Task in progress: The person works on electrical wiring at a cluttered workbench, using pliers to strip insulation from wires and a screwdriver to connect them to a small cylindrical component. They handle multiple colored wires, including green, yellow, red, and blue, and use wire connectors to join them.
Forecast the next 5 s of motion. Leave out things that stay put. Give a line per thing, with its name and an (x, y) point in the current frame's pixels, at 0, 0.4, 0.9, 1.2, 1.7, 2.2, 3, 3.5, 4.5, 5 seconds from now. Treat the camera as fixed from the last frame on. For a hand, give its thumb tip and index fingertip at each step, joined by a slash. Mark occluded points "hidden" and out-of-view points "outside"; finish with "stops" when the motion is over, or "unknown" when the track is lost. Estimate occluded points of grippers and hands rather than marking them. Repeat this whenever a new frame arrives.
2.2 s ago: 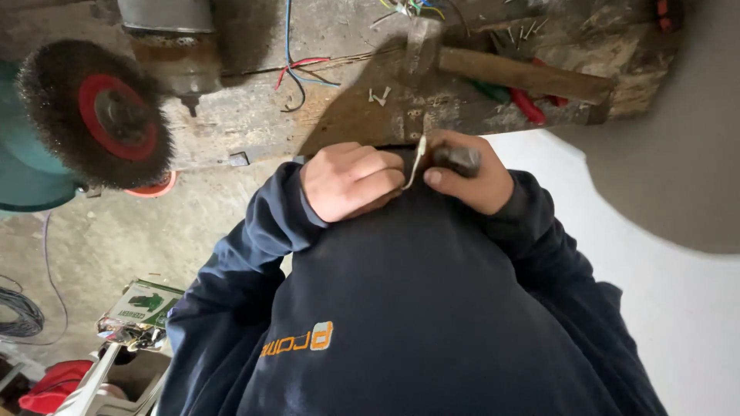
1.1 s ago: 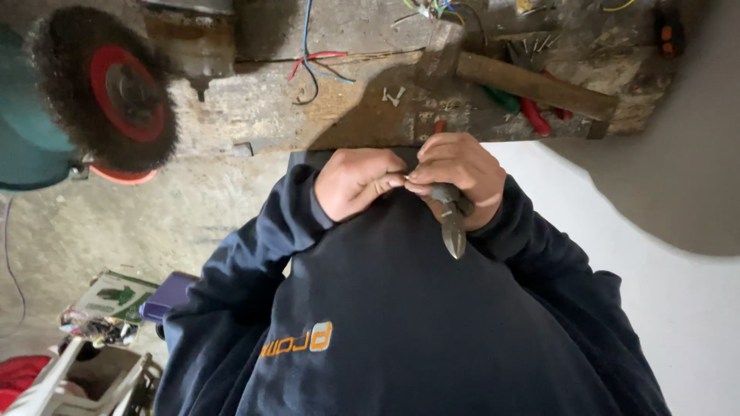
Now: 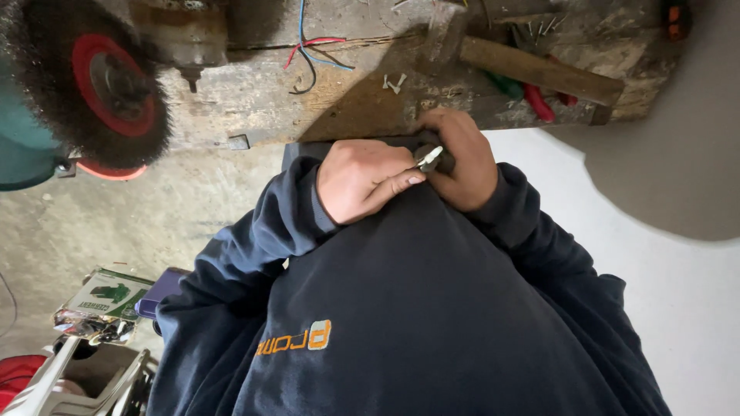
red and black cutting pliers: (435, 158) (433, 159) (422, 148) (423, 145) (436, 108) (436, 109) (439, 112) (445, 107) (461, 90) (461, 90)
short white wire: (427, 161) (426, 162) (398, 136) (393, 131) (399, 82) (369, 91) stops
short red wire: (312, 43) (312, 43) (312, 43) (312, 43) (312, 43) (326, 45) (348, 49) (442, 139) hidden hidden
left hand: (421, 182)/(407, 175) (420, 181)/(408, 178) (411, 146)/(420, 139) (403, 137)/(416, 130) (388, 106)/(393, 73) (327, 59)/(327, 41) (337, 49)/(333, 39) (447, 140)/(442, 125) (457, 223)/(469, 203) (456, 224)/(467, 204)
right hand: (419, 163)/(420, 123) (410, 173)/(415, 138) (405, 148)/(414, 135) (402, 146)/(419, 136) (426, 123)/(444, 88) (421, 128)/(442, 87) (426, 119)/(431, 107) (418, 118)/(431, 107) (412, 208)/(415, 183) (406, 199)/(412, 177)

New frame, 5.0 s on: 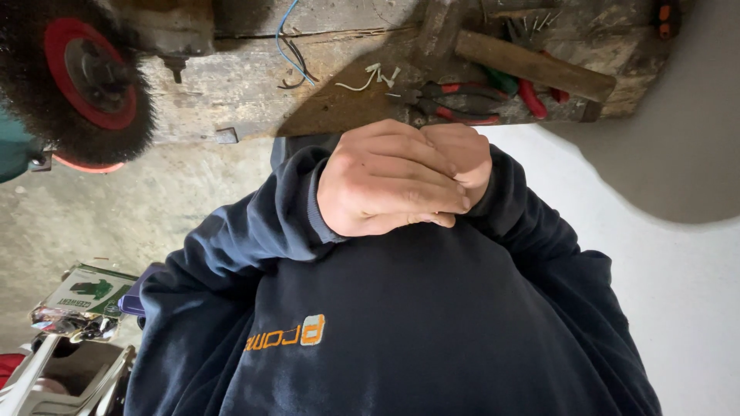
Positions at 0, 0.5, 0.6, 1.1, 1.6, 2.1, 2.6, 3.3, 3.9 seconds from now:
short white wire: (358, 88) (358, 88) (358, 88) (358, 88) (358, 88) (358, 88) (358, 88) (358, 88) (352, 65)
short red wire: hidden (436, 209) (435, 207) (429, 196) (435, 180) (417, 146) hidden hidden hidden
blue wire: (279, 38) (279, 38) (279, 38) (279, 38) (279, 38) (279, 38) (301, 38) (322, 37) (312, 38)
left hand: (447, 224)/(458, 205) (445, 216)/(456, 201) (445, 216)/(456, 201) (436, 201)/(456, 194) (438, 190)/(449, 177) (421, 159)/(430, 151) (307, 56)/(294, 14) (319, 106)/(318, 47) (298, 112)/(306, 58)
right hand: (396, 198)/(402, 176) (399, 201)/(403, 179) (399, 195)/(408, 175) (408, 193)/(425, 172) (404, 186)/(418, 170) (392, 176)/(420, 164) (392, 127)/(395, 111) (388, 107)/(381, 90) (373, 83)/(374, 79)

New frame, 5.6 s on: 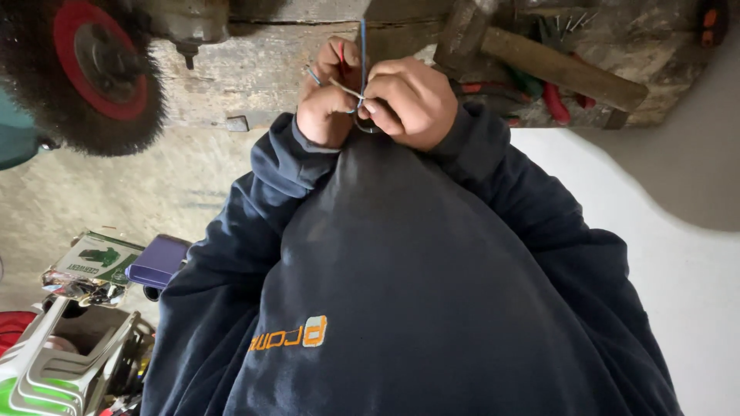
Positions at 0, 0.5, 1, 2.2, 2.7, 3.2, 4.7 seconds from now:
short white wire: (346, 90) (348, 107) hidden hidden hidden hidden hidden
short red wire: (343, 67) (336, 59) hidden hidden (361, 108) (389, 100) hidden
blue wire: (363, 58) (349, 70) (341, 63) (368, 140) (341, 107) (368, 101) (368, 104)
short black wire: (362, 126) (345, 94) hidden (349, 144) hidden hidden hidden
long grey wire: hidden hidden hidden hidden (427, 26) (410, 29) (418, 31)
left hand: (348, 102)/(356, 61) (341, 51)/(352, 32) (355, 78)/(367, 76) (392, 158)/(398, 146) (346, 112)/(354, 92) (358, 105)/(363, 94) (383, 114)/(399, 117)
right hand: (367, 99)/(373, 90) (413, 35)/(412, 22) outside (401, 172)/(419, 164) (445, 68)/(449, 67) (449, 88)/(436, 75) (640, 24)/(653, 3)

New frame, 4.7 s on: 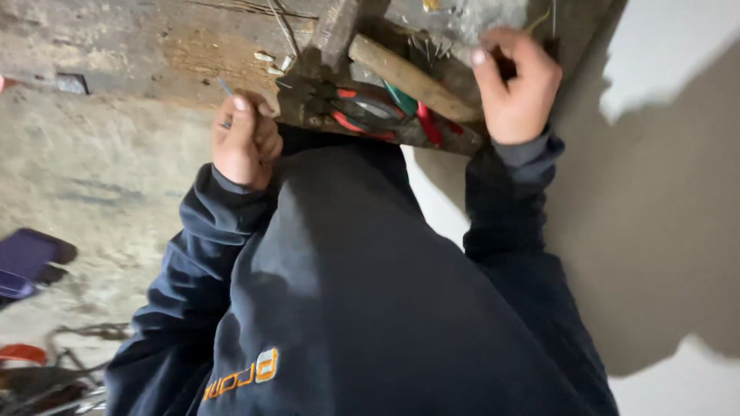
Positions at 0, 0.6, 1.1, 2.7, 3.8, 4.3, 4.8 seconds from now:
blue wire: (227, 89) (179, 119) outside hidden hidden hidden hidden
left hand: (244, 102)/(266, 110) (198, 124)/(220, 134) outside unknown
right hand: (469, 54)/(478, 38) (239, 194)/(232, 183) outside outside outside (71, 219)/(91, 200) (305, 175)/(315, 165)

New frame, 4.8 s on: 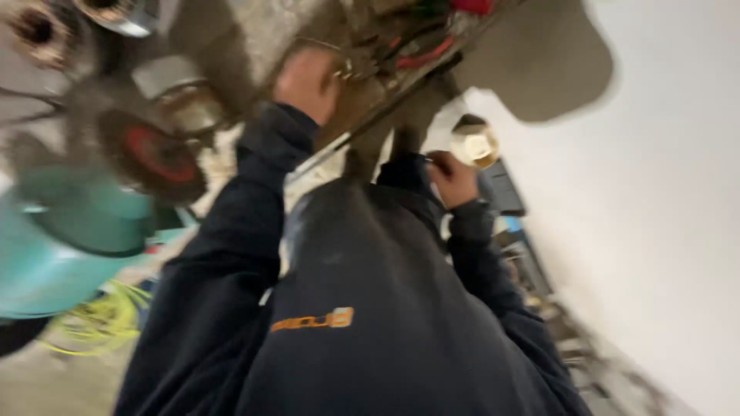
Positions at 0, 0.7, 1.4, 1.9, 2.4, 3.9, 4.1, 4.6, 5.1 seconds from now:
red and black cutting pliers: (414, 49) (363, 101) (399, 62) (380, 68) (378, 77) hidden hidden hidden hidden
small white insulation scraps: hidden (320, 105) hidden hidden (371, 158) (320, 403) outside outside hidden
left hand: (335, 83)/(334, 61) (280, 121)/(271, 114) (344, 99)/(345, 72) (341, 111)/(342, 98) (378, 168)/(376, 158) (309, 394)/(305, 379) outside outside outside
right hand: (427, 165)/(428, 155) (375, 112)/(359, 92) (402, 77)/(391, 50) (383, 68)/(377, 59) (369, 65)/(367, 68) (301, 398)/(296, 403) (279, 415)/(284, 415) outside unknown

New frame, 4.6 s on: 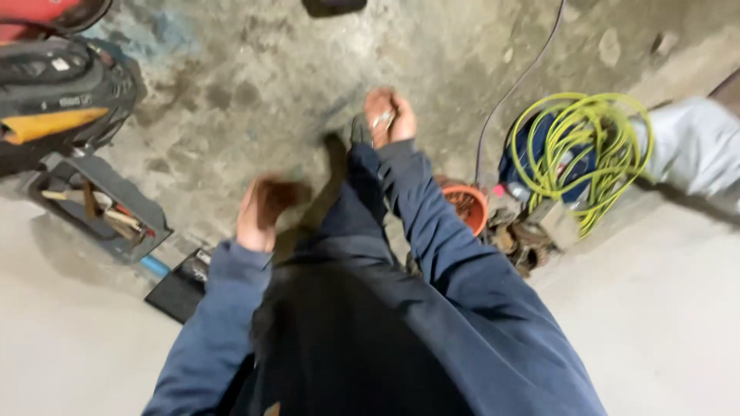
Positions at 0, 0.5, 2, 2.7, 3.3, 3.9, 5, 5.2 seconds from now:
left hand: (264, 181)/(282, 173) (270, 209)/(284, 202) outside outside outside outside outside outside

